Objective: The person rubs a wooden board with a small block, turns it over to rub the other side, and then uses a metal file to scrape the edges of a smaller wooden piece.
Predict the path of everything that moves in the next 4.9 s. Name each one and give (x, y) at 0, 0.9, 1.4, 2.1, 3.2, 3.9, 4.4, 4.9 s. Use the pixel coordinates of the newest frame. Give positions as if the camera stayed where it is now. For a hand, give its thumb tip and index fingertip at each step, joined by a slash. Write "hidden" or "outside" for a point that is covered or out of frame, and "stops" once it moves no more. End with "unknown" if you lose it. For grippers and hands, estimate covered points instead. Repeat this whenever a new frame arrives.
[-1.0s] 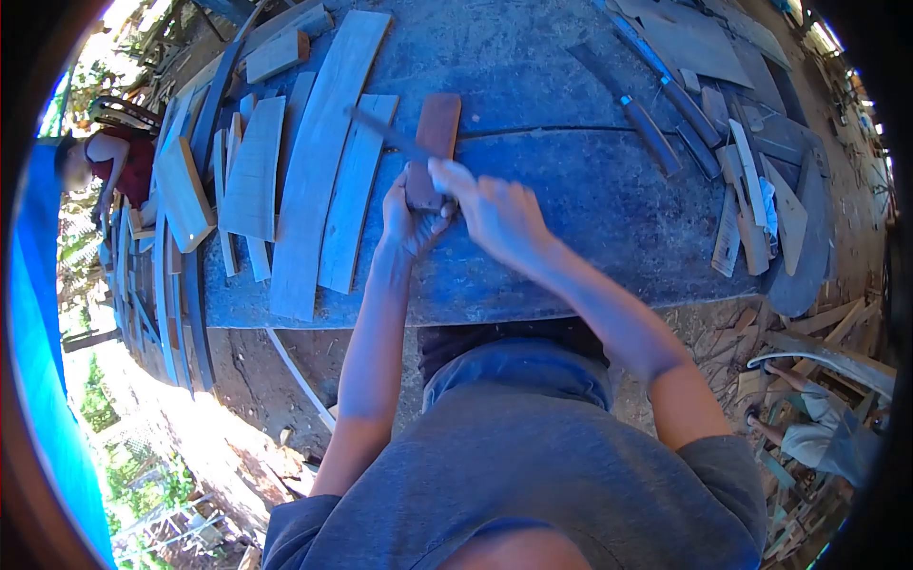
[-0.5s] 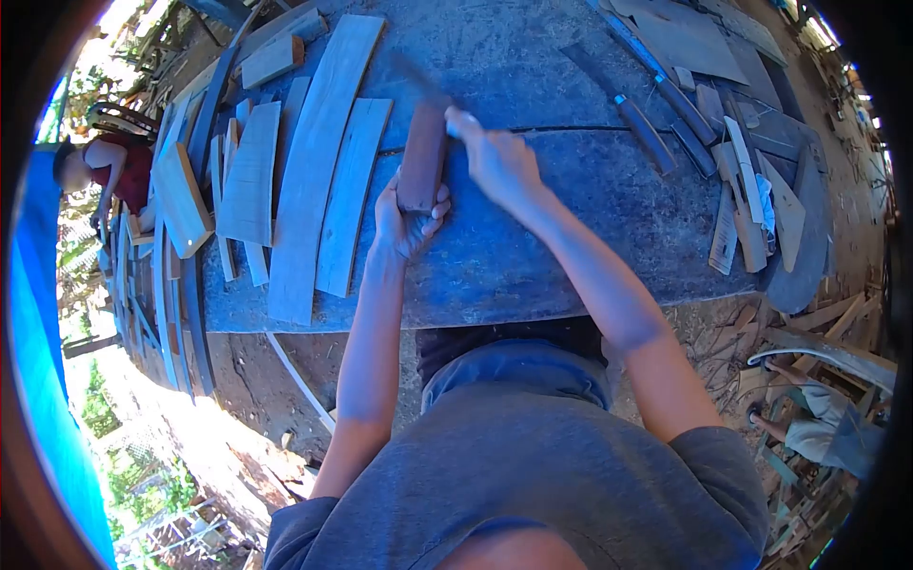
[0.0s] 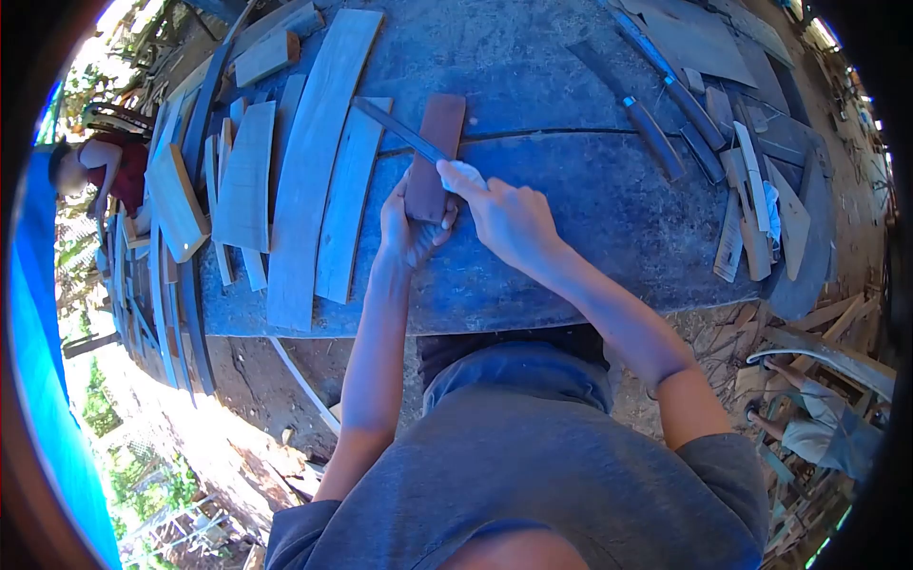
small reddish-brown wooden block: (435, 157) (434, 155) (430, 154) (431, 154) (439, 185) (437, 169) (432, 159) (436, 155)
metal file with white wrapped handle: (414, 140) (423, 106) (424, 89) (424, 122) (468, 35) (435, 132) (403, 133) (391, 173)
left hand: (412, 170)/(443, 166) (413, 171)/(445, 171) (405, 170)/(440, 168) (406, 174)/(442, 173) (318, 211)/(439, 182) (407, 180)/(446, 166) (401, 164)/(441, 158) (402, 170)/(442, 163)
right hand: (478, 179)/(455, 153) (469, 158)/(450, 127) (459, 137)/(439, 108) (475, 174)/(450, 142) (501, 134)/(483, 128) (494, 179)/(487, 146) (467, 183)/(444, 147) (470, 212)/(439, 182)

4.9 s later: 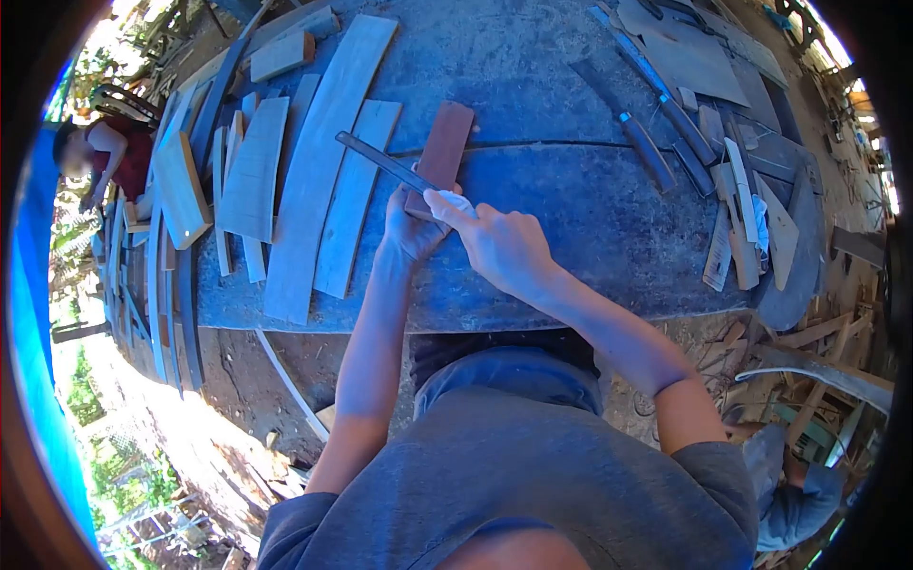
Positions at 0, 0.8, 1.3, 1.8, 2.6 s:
metal file with white wrapped handle: (399, 171) (415, 148) (416, 151) (439, 106) (423, 167)
right hand: (472, 212)/(444, 182) (476, 207)/(452, 179) (473, 198)/(450, 172) (481, 145)/(458, 121) (486, 238)/(458, 205)

